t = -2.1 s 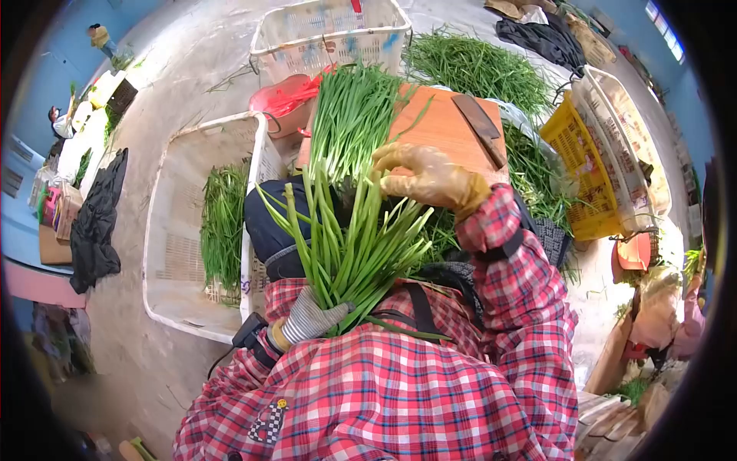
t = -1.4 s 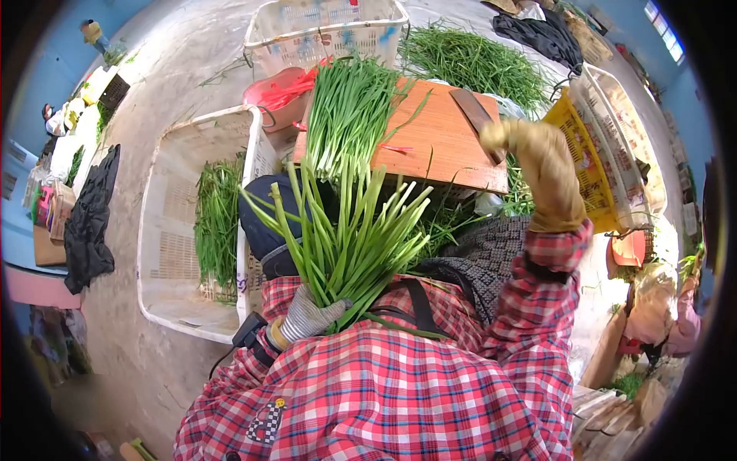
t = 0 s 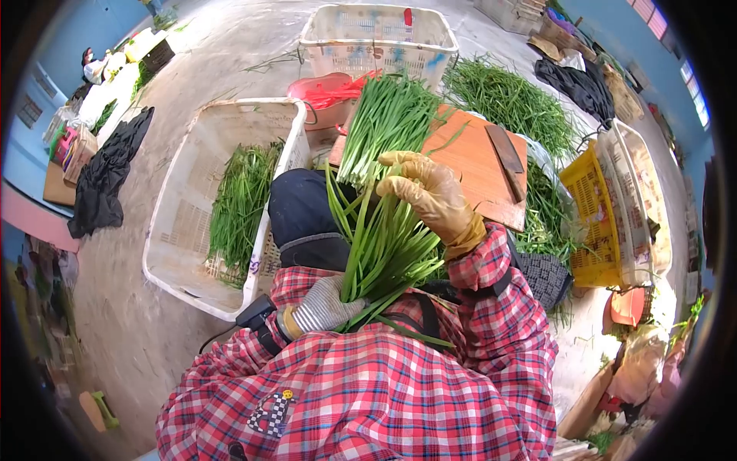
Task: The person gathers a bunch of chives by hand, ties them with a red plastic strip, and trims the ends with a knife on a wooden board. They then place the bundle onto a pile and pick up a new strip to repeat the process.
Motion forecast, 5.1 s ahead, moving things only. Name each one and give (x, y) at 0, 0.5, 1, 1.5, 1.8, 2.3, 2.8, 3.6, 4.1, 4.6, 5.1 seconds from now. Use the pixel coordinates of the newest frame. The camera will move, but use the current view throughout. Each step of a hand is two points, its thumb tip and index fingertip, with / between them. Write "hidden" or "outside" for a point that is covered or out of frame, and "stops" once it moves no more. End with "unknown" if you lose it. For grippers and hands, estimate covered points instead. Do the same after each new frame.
small bunch of chives: (378, 254) (386, 257) (400, 257) (394, 259) (364, 255) (338, 239) (394, 255) (412, 259) (415, 258) (549, 139) (537, 217)
left hand: (364, 302)/(367, 286) (368, 302)/(370, 277) (371, 303)/(374, 273) (368, 303)/(370, 275) (346, 292)/(355, 267) (316, 282)/(328, 271) (357, 303)/(368, 272) (366, 296)/(380, 271) (375, 284)/(393, 264) (387, 266)/(395, 266) (395, 255)/(404, 272)
right hand: (390, 188)/(382, 176) (426, 189)/(413, 188) (463, 161)/(455, 148) (424, 179)/(428, 187) (584, 172)/(580, 160) (517, 244)/(513, 243) (460, 215)/(421, 172) (453, 226)/(435, 166) (475, 198)/(462, 183) (607, 136)/(609, 129) (608, 167)/(608, 154)

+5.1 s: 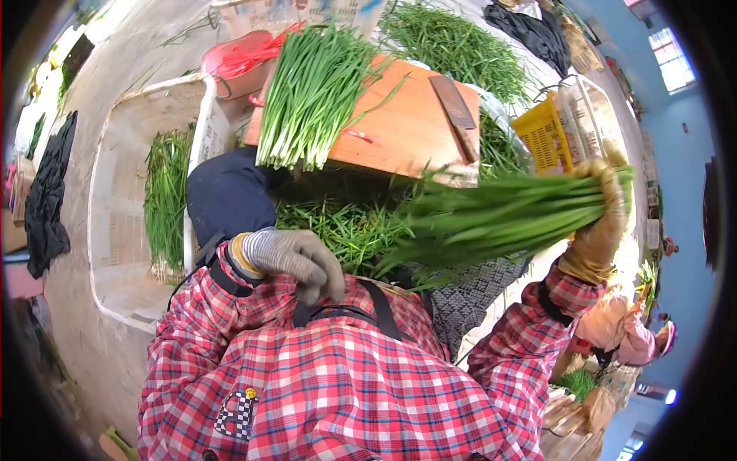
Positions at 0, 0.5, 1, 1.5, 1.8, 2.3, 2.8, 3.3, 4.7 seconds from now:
small bunch of chives: (507, 217) (456, 63) (397, 134) (398, 141) (399, 142) (401, 141) (425, 154) (422, 153) (310, 89)
large bunch of chives: (313, 98) (313, 98) (313, 98) (313, 98) (313, 98) (313, 98) (313, 98) (313, 98) (298, 90)
left hand: (325, 282)/(341, 293) (418, 97)/(448, 115) (390, 167)/(411, 174) (388, 169)/(409, 179) (385, 172)/(400, 180) (401, 193)/(403, 191) (405, 210)/(398, 191) (399, 203)/(401, 200) (282, 126)/(269, 121)
right hand: (607, 169)/(604, 147) (406, 162)/(416, 132) (356, 273)/(353, 272) (425, 204)/(417, 212) (410, 192)/(414, 202) (404, 206)/(405, 205) (413, 197)/(399, 195) (411, 195)/(395, 194) (284, 124)/(275, 108)

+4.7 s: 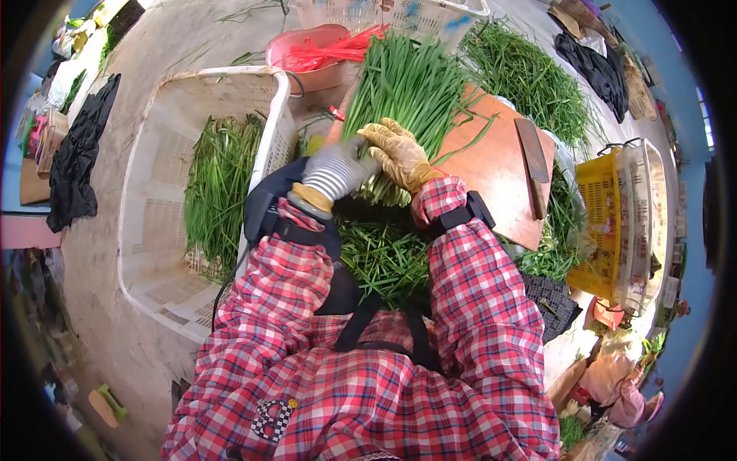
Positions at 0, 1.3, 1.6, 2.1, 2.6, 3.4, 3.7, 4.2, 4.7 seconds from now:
large bunch of chives: (389, 115) (403, 118) (400, 102) (399, 100) (405, 101) (404, 103) (409, 102) stops
red plastic strip: (337, 113) (337, 113) (337, 113) (337, 113) (342, 119) (351, 130) (450, 159) (451, 162) (387, 123)
left hand: (371, 158)/(353, 145) (384, 141)/(354, 121) (384, 158)/(379, 141) (346, 138)/(343, 137) (335, 114)/(336, 120) (344, 129)/(337, 132) (359, 129)/(346, 130) (363, 133)/(363, 125) (372, 132)/(375, 136)
right hand: (371, 153)/(362, 132) (352, 241)/(342, 225) (360, 159)/(351, 143) (352, 148)/(351, 139) (341, 163)/(342, 144) (360, 153)/(361, 136) (359, 145)/(369, 117) (369, 130)/(373, 124) (409, 125)/(414, 111)

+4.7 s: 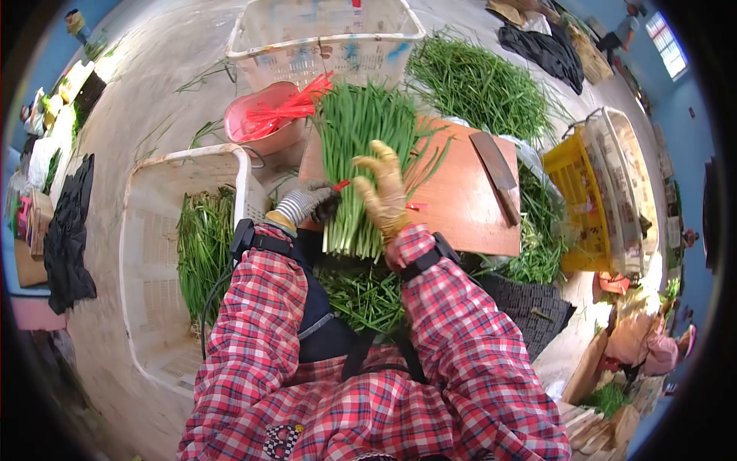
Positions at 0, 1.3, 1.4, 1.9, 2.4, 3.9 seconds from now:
large bunch of chives: (360, 156) (385, 167) (386, 165) (395, 157) (401, 156) (402, 161)
red plastic strip: (342, 184) (367, 185) (391, 196) (421, 204) (419, 196) (418, 205)
left hand: (332, 192)/(336, 194) (366, 196)/(371, 193) (381, 201)/(386, 198) (409, 204)/(417, 200) (413, 201)/(420, 197) (405, 199)/(403, 196)
right hand: (362, 182)/(363, 169) (412, 198)/(410, 198) (410, 197)/(409, 198) (410, 200)/(407, 199) (407, 202)/(404, 201) (412, 206)/(409, 201)

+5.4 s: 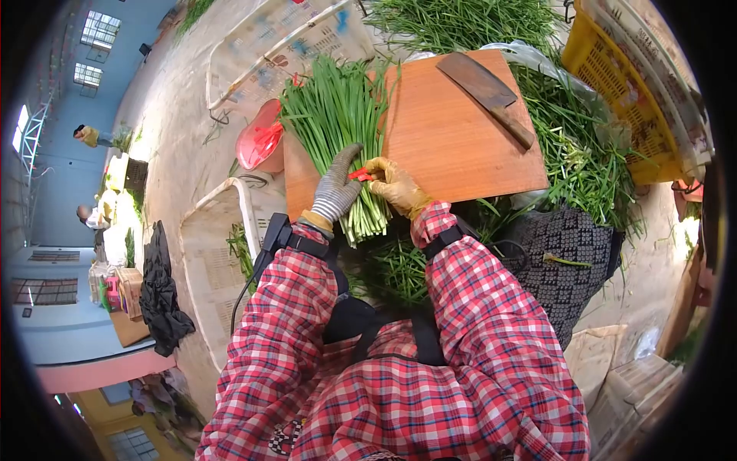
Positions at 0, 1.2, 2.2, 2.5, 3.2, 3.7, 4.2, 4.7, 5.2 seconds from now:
red plastic strip: (362, 175) (357, 173) (356, 170) (375, 174) (387, 169) (385, 171) (374, 177) (370, 174) (367, 176)
left hand: (360, 181)/(358, 146) (354, 178)/(355, 142) (347, 175)/(345, 171) (360, 174)/(362, 168) (376, 169)/(376, 164) (373, 167)/(370, 162) (366, 170)/(366, 163) (381, 184)/(357, 175) (360, 175)/(355, 180)
right hand: (366, 184)/(364, 170) (360, 167)/(365, 168) (364, 185)/(370, 182) (369, 180)/(373, 171) (395, 171)/(395, 165) (385, 171)/(384, 164) (376, 167)/(372, 167) (375, 166)/(371, 171) (373, 168)/(368, 173)

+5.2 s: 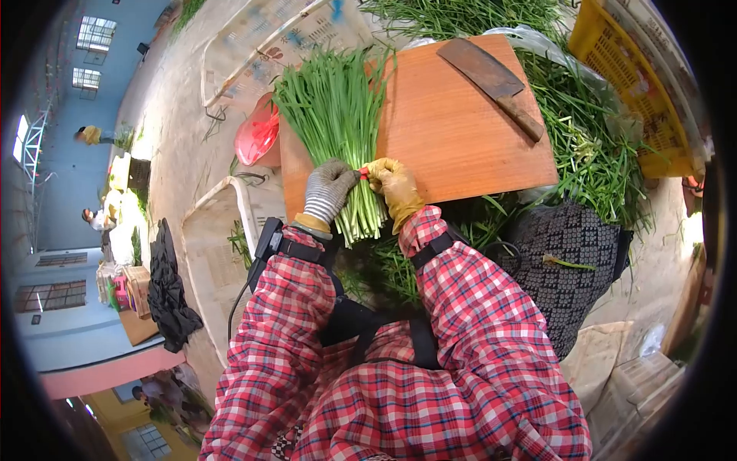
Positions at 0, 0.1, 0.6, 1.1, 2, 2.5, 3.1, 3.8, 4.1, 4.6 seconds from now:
large bunch of chives: (341, 130) (338, 131) (324, 136) (321, 138) (319, 142) (325, 135) (335, 129) (334, 135) (329, 132) (328, 128)
red plastic strip: (363, 173) (361, 173) (359, 170) (352, 178) (340, 178) (352, 175) (359, 172) (356, 170) (341, 175) (351, 168)
left hand: (355, 172)/(350, 178) (352, 173)/(350, 178) (348, 178)/(344, 178) (346, 178)/(344, 178) (337, 182)/(334, 185) (345, 174)/(339, 171) (350, 176)/(359, 167) (348, 161)/(352, 159) (356, 156)/(355, 158) (359, 156)/(363, 153)
right hand: (369, 164)/(364, 170) (367, 163)/(363, 169) (351, 155)/(363, 153) (341, 170)/(348, 179) (343, 171)/(344, 181) (355, 167)/(355, 173) (364, 169)/(366, 176) (359, 171)/(360, 180) (356, 176)/(356, 170) (354, 175)/(360, 168)

